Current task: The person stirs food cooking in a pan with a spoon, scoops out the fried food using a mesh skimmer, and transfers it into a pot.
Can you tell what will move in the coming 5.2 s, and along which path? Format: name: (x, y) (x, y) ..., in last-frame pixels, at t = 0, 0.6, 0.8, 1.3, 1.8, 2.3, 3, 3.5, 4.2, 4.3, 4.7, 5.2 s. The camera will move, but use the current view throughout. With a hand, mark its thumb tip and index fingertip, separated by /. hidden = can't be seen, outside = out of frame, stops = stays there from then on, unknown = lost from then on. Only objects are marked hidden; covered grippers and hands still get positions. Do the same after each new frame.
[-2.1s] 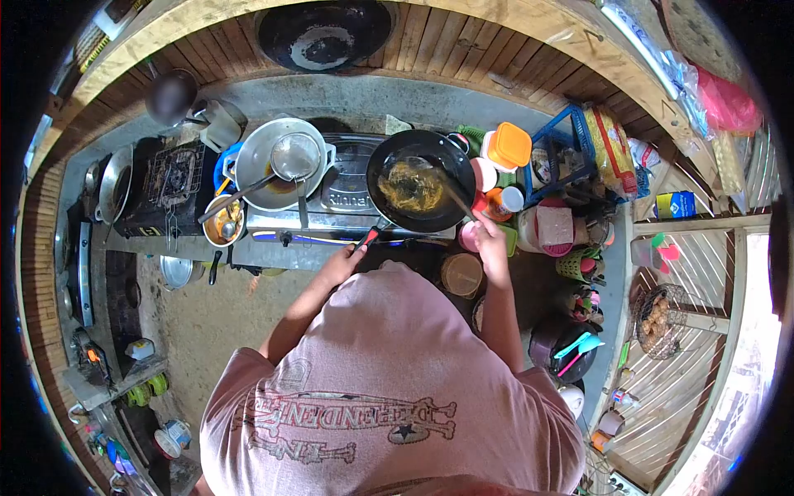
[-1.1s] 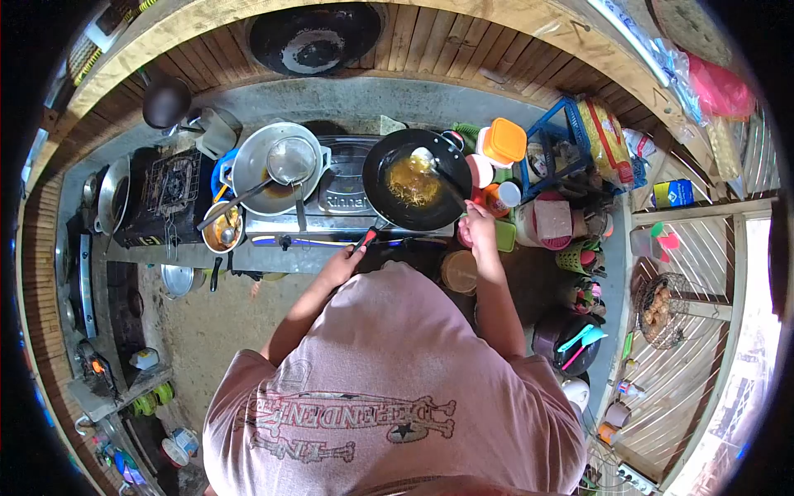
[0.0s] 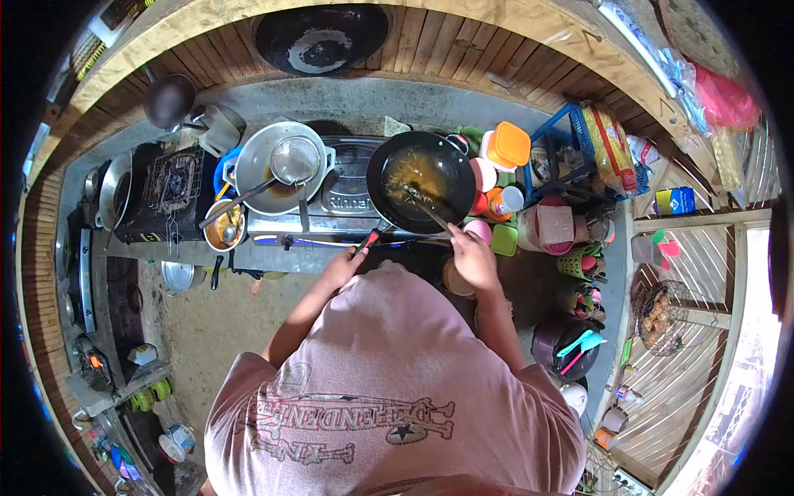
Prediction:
metal spoon with wooden handle: (429, 211) (454, 219) (453, 203) (467, 211) (448, 198) (466, 199) (454, 186) (473, 222) (456, 204) (452, 205) (435, 208) (442, 227)
right hand: (455, 236)/(452, 221) (481, 241)/(479, 230) (473, 230)/(473, 217) (487, 237)/(486, 225) (478, 216)/(470, 213) (488, 223)/(482, 220) (475, 209)/(469, 204) (510, 243)/(504, 230) (482, 234)/(481, 222) (477, 233)/(475, 219) (460, 244)/(460, 228) (459, 264)/(462, 248)

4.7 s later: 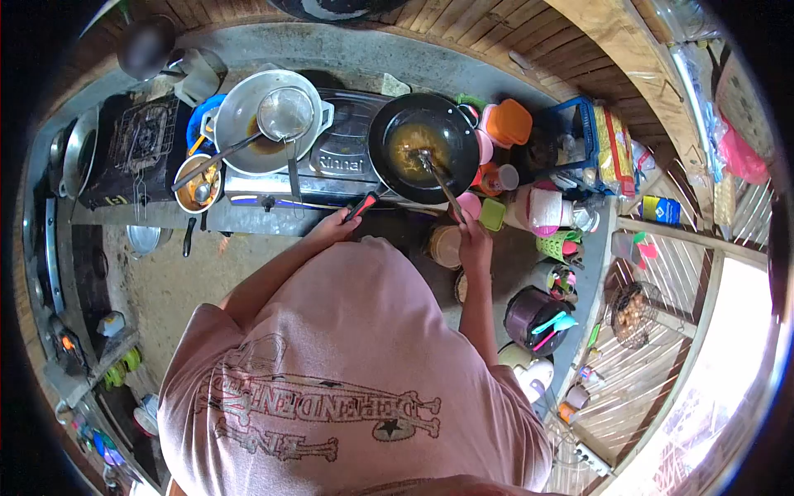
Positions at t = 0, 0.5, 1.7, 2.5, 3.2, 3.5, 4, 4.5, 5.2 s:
metal spoon with wooden handle: (442, 184) (447, 204) (424, 183) (460, 218) (491, 218) (475, 195) (466, 205) (486, 180) (481, 184)
left hand: (361, 217)/(357, 219) (359, 215)/(358, 215) (359, 216)/(353, 220) (362, 215)/(354, 221) (375, 228)/(372, 233) (380, 232)/(376, 236) (382, 232)/(376, 237) (380, 232)/(374, 237) (384, 233)/(381, 237)
right hand: (463, 224)/(466, 207) (461, 245)/(466, 228) (436, 225)/(440, 208) (473, 265)/(477, 246) (504, 251)/(503, 238) (487, 232)/(486, 213) (484, 241)/(483, 226) (495, 214)/(496, 201) (491, 216)/(490, 199)

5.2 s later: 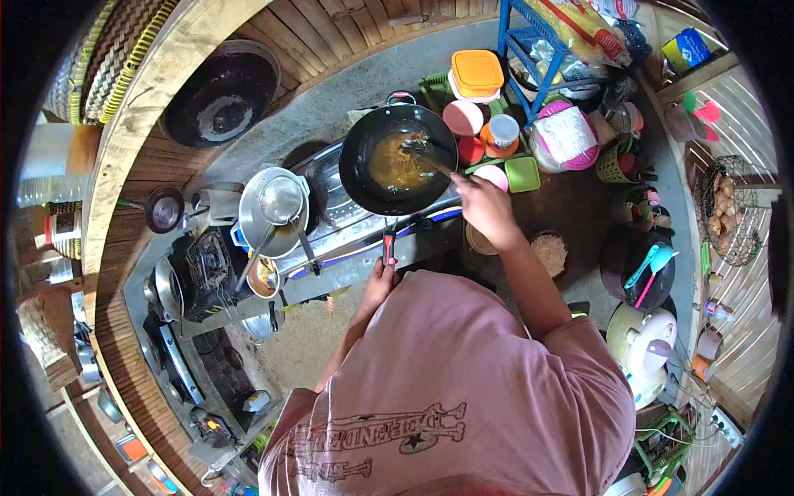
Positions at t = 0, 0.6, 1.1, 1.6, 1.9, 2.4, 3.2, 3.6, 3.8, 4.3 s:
metal spoon with wooden handle: (435, 165) (449, 174) (443, 146) (412, 174) (421, 168) (438, 165) (429, 164) (425, 162) (414, 171) (430, 177)
left hand: (392, 256)/(397, 260) (387, 256)/(390, 261) (383, 255)/(385, 261) (383, 255)/(383, 261) (382, 255)/(382, 264) (381, 255)/(381, 263) (380, 254)/(379, 263) (377, 253)/(377, 261) (376, 254)/(375, 261) (372, 253)/(370, 263)
right hand: (468, 189)/(457, 172) (491, 194)/(486, 185) (470, 167)/(470, 161) (454, 172)/(447, 176) (466, 178)/(460, 175) (475, 178)/(468, 178) (463, 174)/(456, 168) (458, 179)/(453, 173) (458, 182)/(451, 176) (470, 192)/(462, 187)

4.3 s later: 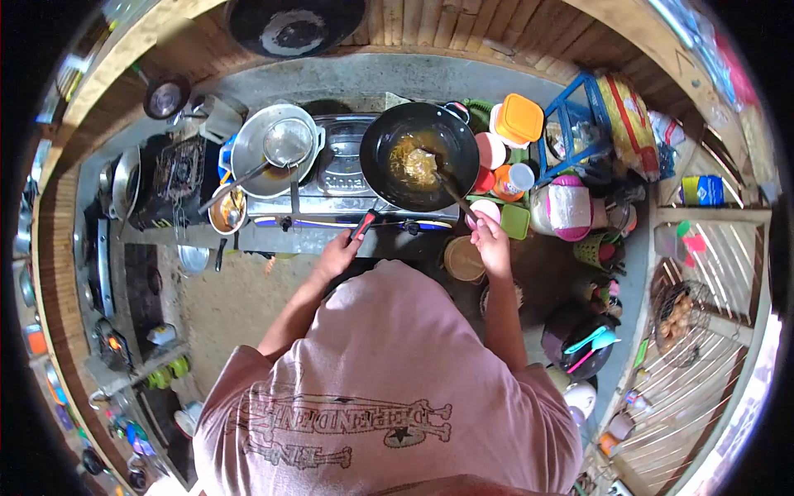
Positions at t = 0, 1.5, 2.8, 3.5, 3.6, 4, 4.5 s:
metal spoon with wooden handle: (449, 188) (446, 176) (441, 198) (417, 195) (430, 201) (443, 200) (460, 199)
left hand: (360, 233)/(353, 242) (357, 229)/(360, 226) (354, 229)/(360, 229) (353, 226)/(355, 228) (353, 226)/(353, 226) (357, 229)/(352, 235) (361, 232)/(358, 241)
right hand: (480, 218)/(473, 210) (467, 215)/(468, 207) (453, 233)/(455, 222) (435, 240)/(443, 225) (444, 246)/(452, 230) (464, 242)/(466, 228) (484, 235)/(483, 221)

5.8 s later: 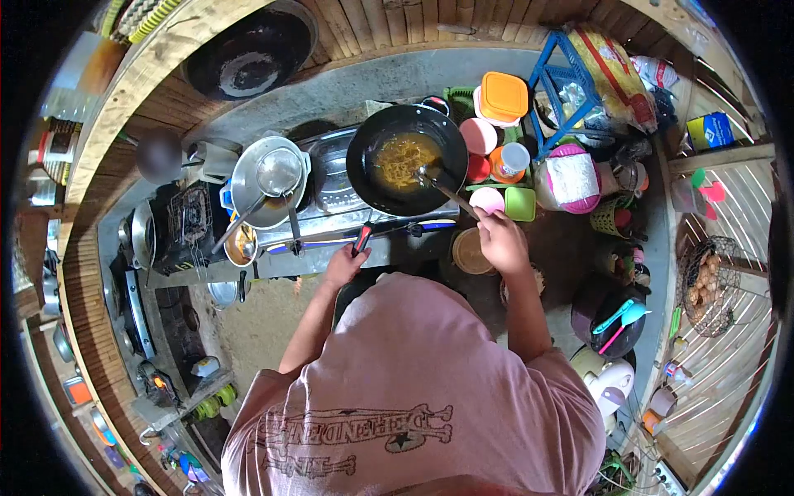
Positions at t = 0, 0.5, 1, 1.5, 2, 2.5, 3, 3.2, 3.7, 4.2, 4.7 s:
metal spoon with wooden handle: (449, 195) (438, 190) (424, 168) (442, 172) (434, 164) (422, 167) (429, 165) (421, 167) (418, 184) (436, 179) (447, 170)
black wok with red handle: (407, 160) (403, 161) (394, 165) stops
right hand: (482, 221)/(478, 204) (469, 217)/(467, 201) (451, 183)/(448, 181) (464, 200)/(467, 190) (456, 201)/(455, 184) (449, 200)/(448, 191) (452, 187)/(452, 182) (447, 194)/(445, 187) (446, 204)/(440, 198) (456, 205)/(459, 194) (463, 202)/(467, 196)

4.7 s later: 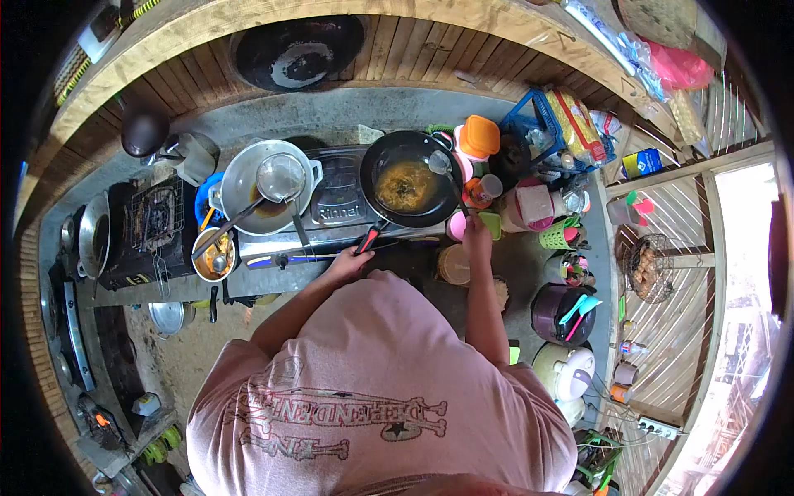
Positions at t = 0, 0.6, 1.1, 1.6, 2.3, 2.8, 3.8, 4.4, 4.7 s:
metal spoon with wooden handle: (455, 190) (453, 192) (436, 192) (431, 201) (439, 189) (432, 195) (436, 196) (436, 204) (459, 201)
right hand: (469, 216)/(470, 212) (472, 216)/(469, 208) (459, 223)/(452, 216) (456, 223)/(449, 220) (459, 217)/(454, 212) (458, 219)/(451, 215) (454, 219)/(449, 215) (458, 228)/(455, 223) (473, 229)/(474, 221)

